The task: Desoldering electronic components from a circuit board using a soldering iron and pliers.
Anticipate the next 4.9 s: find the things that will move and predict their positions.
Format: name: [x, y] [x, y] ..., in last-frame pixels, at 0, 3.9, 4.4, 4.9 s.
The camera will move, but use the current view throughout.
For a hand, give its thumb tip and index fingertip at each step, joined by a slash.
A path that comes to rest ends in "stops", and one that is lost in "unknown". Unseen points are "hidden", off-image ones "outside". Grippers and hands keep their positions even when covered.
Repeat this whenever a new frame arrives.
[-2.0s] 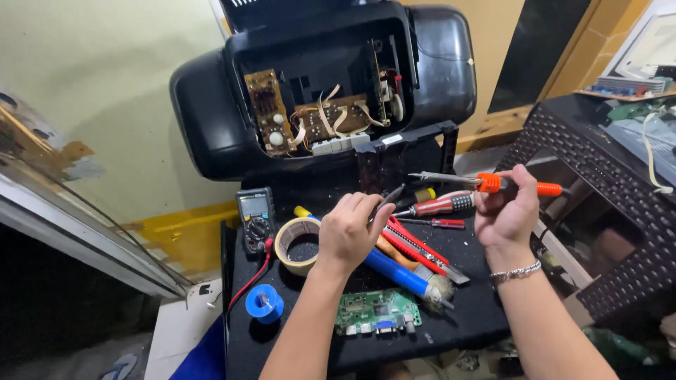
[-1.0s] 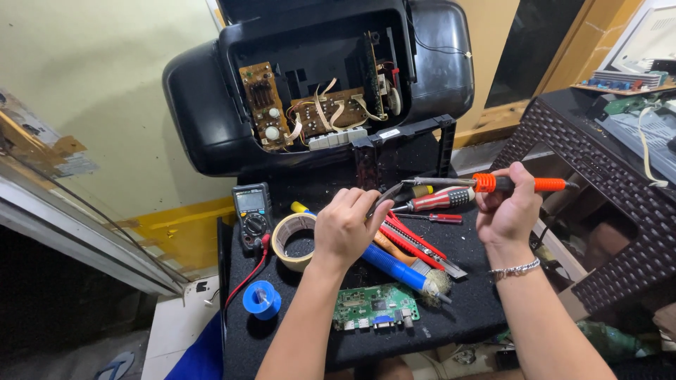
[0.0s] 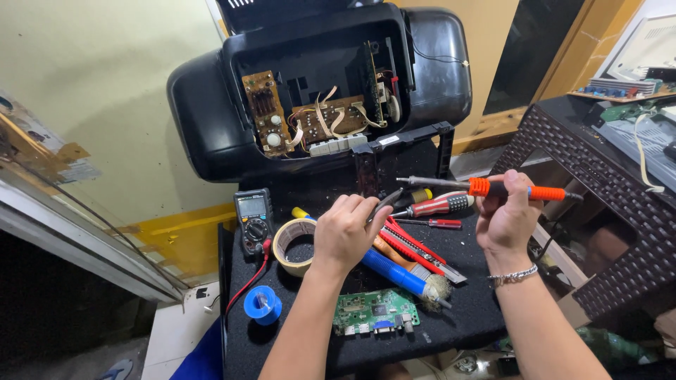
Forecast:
orange and black soldering iron: [489, 188] [471, 231] [443, 242] [455, 251]
right hand: [513, 172]/[492, 182] [470, 227]/[466, 231] [446, 238]/[442, 250] [453, 258]/[442, 270]

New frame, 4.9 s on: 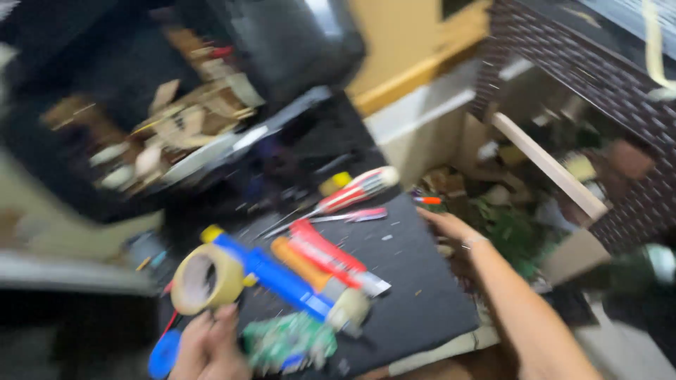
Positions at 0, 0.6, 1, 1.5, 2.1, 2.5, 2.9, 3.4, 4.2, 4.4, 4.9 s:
yellow-handled cutting pliers: hidden outside outside outside [214, 355] [212, 361] [215, 354] [224, 351] [221, 345] [217, 349] [207, 359]
green circuit board with ports: [289, 343] [289, 343] [289, 343] [289, 343] [273, 322] [272, 326] [271, 328] [272, 329] [281, 328] [281, 328] [281, 319]
blue desoldering pump with yellow plunger: [277, 279] [277, 279] [277, 279] [277, 279] [277, 279] [277, 279] [277, 279] [277, 279] [232, 270] [228, 287] [217, 322]
left hand: [227, 315]/[219, 318] [209, 369]/[210, 377] outside outside [223, 349]/[217, 358] [223, 353]/[216, 365] [226, 351]/[212, 356] [235, 354]/[223, 357] [233, 352]/[220, 351] [228, 355]/[214, 350] [277, 362]/[252, 353]
right hand: [421, 211]/[417, 223] [450, 287]/[440, 275] [231, 371]/[205, 361] [233, 356]/[220, 353] [278, 303]/[279, 303] [276, 317]/[279, 316] [271, 314]/[263, 310] [268, 317]/[262, 311] [290, 289]/[271, 274] [304, 304]/[283, 289] [305, 316]/[318, 301]

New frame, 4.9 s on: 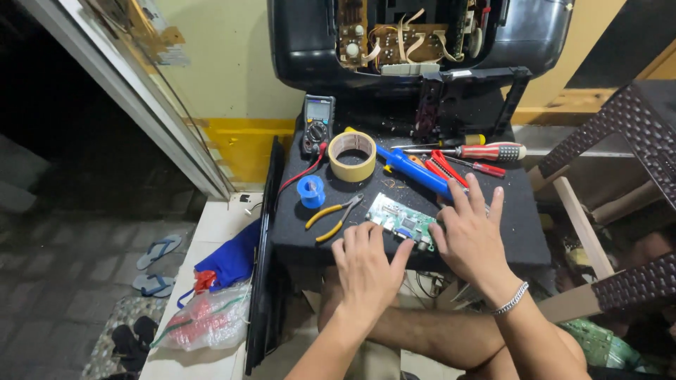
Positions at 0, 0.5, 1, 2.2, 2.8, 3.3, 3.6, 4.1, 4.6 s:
left hand: [411, 243]/[384, 230] [402, 240]/[380, 218] [382, 233]/[379, 213] [389, 232]/[388, 194] [393, 238]/[393, 229] [395, 227]/[394, 219] [400, 229]/[399, 225] stops
right hand: [432, 226]/[446, 220] [425, 240]/[431, 239] [449, 205]/[444, 202] [431, 218]/[435, 213] [425, 222]/[435, 214] [428, 229]/[440, 225] stops

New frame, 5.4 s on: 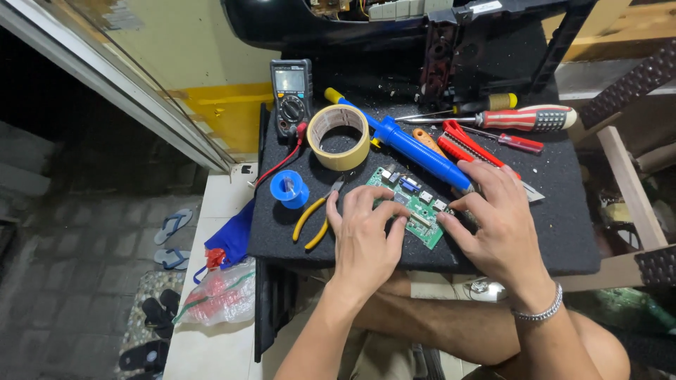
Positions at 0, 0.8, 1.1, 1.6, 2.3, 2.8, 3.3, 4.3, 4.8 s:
orange and black soldering iron: hidden hidden hidden hidden hidden hidden [525, 169] [599, 186] [656, 199]
left hand: [403, 220]/[404, 220] [397, 223]/[395, 215] [385, 232]/[380, 220] [397, 218]/[397, 213] [399, 218]/[401, 217] [401, 220]/[403, 218] [372, 218]/[379, 206] [387, 208]/[388, 204] [395, 230]/[396, 228]
right hand: [442, 217]/[457, 211] [438, 210]/[459, 207] [440, 222]/[462, 224] [420, 235]/[446, 237] [423, 236]/[446, 238] [427, 240]/[450, 239] [589, 212]/[584, 210] [532, 175]/[535, 169] outside

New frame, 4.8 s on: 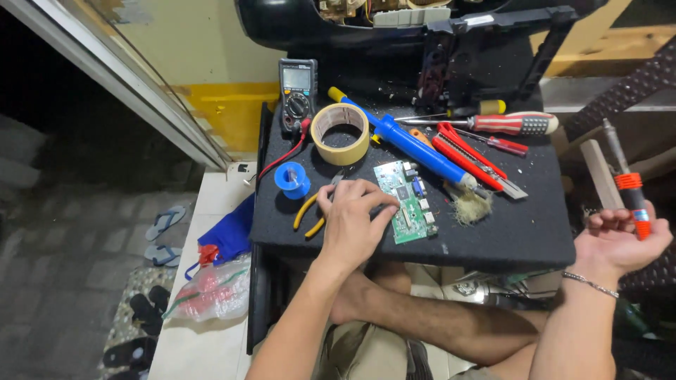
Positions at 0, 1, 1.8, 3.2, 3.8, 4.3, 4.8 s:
orange and black soldering iron: [631, 190] [571, 180] [564, 192] [573, 197] [565, 214] [470, 279] [458, 280]
right hand: [666, 228]/[649, 203] [568, 211]/[584, 178] [582, 220]/[584, 190] [595, 230]/[595, 198] [570, 241]/[591, 217] [482, 294]/[485, 274] [470, 296]/[474, 275]

